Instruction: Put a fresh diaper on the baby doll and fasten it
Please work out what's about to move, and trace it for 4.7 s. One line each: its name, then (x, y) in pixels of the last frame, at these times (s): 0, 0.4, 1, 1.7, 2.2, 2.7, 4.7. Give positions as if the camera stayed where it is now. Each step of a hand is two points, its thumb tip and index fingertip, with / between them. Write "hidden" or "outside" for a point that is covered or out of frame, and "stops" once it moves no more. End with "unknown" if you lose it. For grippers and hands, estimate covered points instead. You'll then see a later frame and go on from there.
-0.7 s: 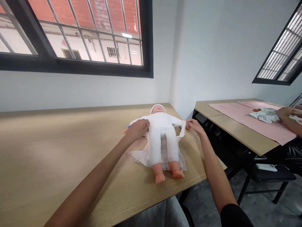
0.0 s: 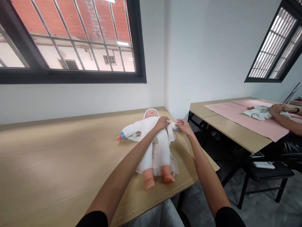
white disposable diaper: (157, 151) (157, 151) (156, 151) (156, 152) (155, 150) hidden (151, 156)
left hand: (170, 123)/(170, 122) (173, 125)/(167, 123) (166, 128)/(170, 125) (166, 126)/(169, 125) (165, 126)/(169, 126) (165, 126)/(168, 126) (170, 135)/(170, 136)
right hand: (175, 125)/(176, 121) (172, 125)/(173, 123) (177, 129)/(177, 127) (170, 133)/(165, 133) (169, 136)/(168, 133) unknown

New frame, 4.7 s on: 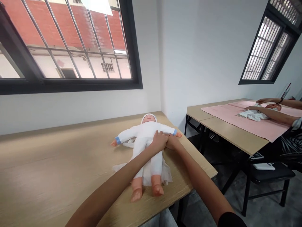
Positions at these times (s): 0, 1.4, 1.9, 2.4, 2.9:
white disposable diaper: (148, 163) (154, 160) (156, 158) (155, 159) hidden
left hand: (167, 140)/(167, 142) (138, 142)/(138, 140) (129, 148)/(133, 144) (128, 146)/(130, 145) unknown
right hand: (165, 143)/(162, 141) (165, 137)/(164, 135) (165, 139)/(164, 137) (165, 139)/(164, 136) (144, 133)/(143, 132)

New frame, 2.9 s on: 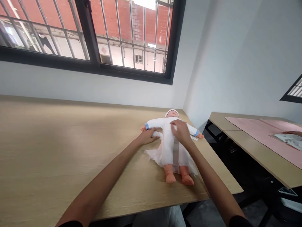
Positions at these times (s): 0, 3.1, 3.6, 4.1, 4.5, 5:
white disposable diaper: hidden (163, 156) (170, 153) (178, 150) stops
right hand: (173, 126)/(171, 125) (150, 146)/(151, 142) (193, 129)/(191, 131) (189, 135)/(187, 137) (180, 159)/(180, 163) (192, 156)/(186, 156)

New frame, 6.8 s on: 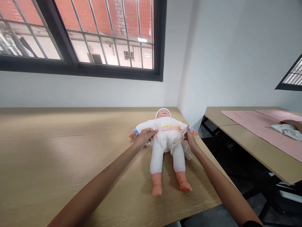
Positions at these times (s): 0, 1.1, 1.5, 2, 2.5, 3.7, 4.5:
white disposable diaper: (168, 136) (167, 138) (172, 139) (164, 136) stops
left hand: (159, 129)/(154, 135) (155, 132)/(153, 135) (171, 130)/(172, 131) (183, 142)/(179, 145) unknown

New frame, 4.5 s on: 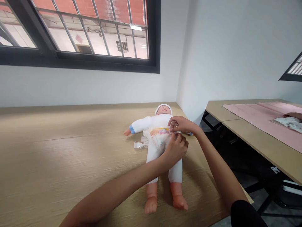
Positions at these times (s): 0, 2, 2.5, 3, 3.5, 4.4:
left hand: (184, 144)/(183, 141) (143, 136)/(139, 139) (158, 131)/(156, 136) (157, 135)/(156, 132) (157, 134)/(156, 132) (154, 131)/(156, 133)
right hand: (173, 131)/(169, 127) (154, 139)/(152, 138) (153, 140)/(152, 132) (159, 132)/(158, 126) (165, 130)/(162, 124) (154, 126)/(165, 136)

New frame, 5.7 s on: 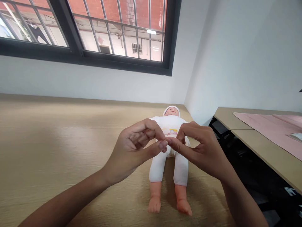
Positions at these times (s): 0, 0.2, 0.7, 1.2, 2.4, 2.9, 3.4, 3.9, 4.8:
left hand: (168, 142)/(161, 143) (169, 141)/(165, 143) (169, 141)/(166, 144) (166, 141)/(165, 145) (170, 147)/(163, 153) (169, 144)/(163, 152) (165, 134)/(156, 143) (167, 141)/(159, 148) (168, 148)/(160, 150)
right hand: (168, 142)/(179, 152) (172, 140)/(185, 148) (177, 138)/(188, 147) (174, 138)/(188, 147) (170, 148)/(185, 159) (166, 149)/(183, 160) (161, 142)/(179, 149) (164, 145)/(182, 152) (166, 143)/(178, 156)

